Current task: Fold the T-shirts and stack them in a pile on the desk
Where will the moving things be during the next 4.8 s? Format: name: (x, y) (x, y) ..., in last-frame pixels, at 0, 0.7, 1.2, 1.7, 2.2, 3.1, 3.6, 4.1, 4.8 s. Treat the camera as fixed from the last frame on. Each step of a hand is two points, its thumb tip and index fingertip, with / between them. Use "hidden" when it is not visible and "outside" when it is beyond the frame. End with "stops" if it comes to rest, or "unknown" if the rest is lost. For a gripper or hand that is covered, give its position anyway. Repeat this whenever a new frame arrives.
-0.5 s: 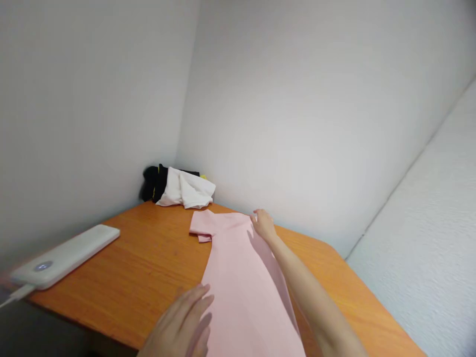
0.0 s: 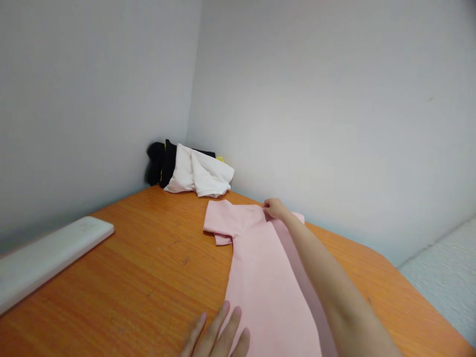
pink T-shirt: (266, 280) (274, 293) (279, 296) (273, 289) (268, 283) (264, 289) (266, 289) (255, 283) (261, 291)
right hand: (263, 207)/(263, 208) (277, 223)/(280, 217) (287, 235)/(297, 227) (263, 231)/(270, 217) (260, 232)/(261, 218) (290, 232)/(287, 214) (266, 231)/(263, 219) (260, 208)/(262, 208) (284, 240)/(290, 227)

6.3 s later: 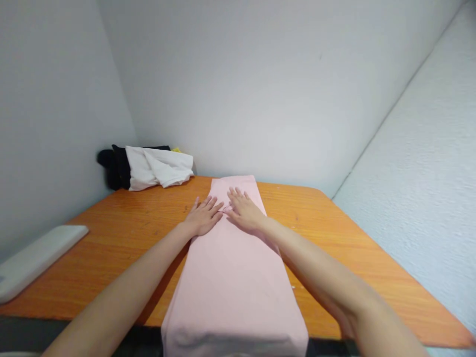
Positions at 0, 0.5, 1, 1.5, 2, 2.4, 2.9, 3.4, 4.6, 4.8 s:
pink T-shirt: (234, 248) (234, 248) (233, 247) (237, 252) (246, 261) (239, 247) (241, 251) (331, 251) (337, 233) (337, 233)
left hand: (223, 214)/(224, 204) (225, 249)/(225, 225) (185, 354)/(182, 324) unknown
right hand: (227, 211)/(228, 193) outside/(319, 339) outside/(274, 344) unknown

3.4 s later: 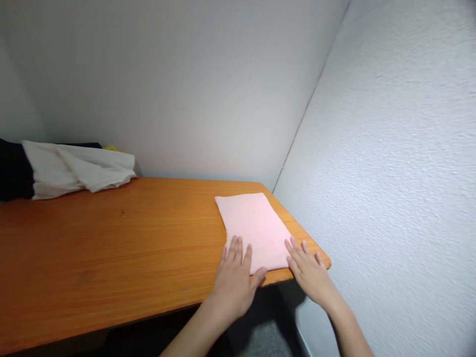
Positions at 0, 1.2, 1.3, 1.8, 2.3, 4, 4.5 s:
pink T-shirt: (254, 228) (257, 213) stops
white T-shirt: (78, 168) (78, 168) (78, 168) (78, 168) (60, 248) (140, 257) (155, 257)
left hand: (264, 271)/(251, 247) (53, 271)/(47, 254) (58, 273)/(42, 257) (50, 273)/(45, 257) (18, 281)/(52, 263) outside (99, 232)/(100, 219)
right hand: (289, 260)/(284, 242) (221, 224)/(224, 206) (182, 215)/(186, 199) (107, 182)/(103, 180) outside/(21, 281) (234, 181)/(246, 146) (208, 234)/(212, 217)

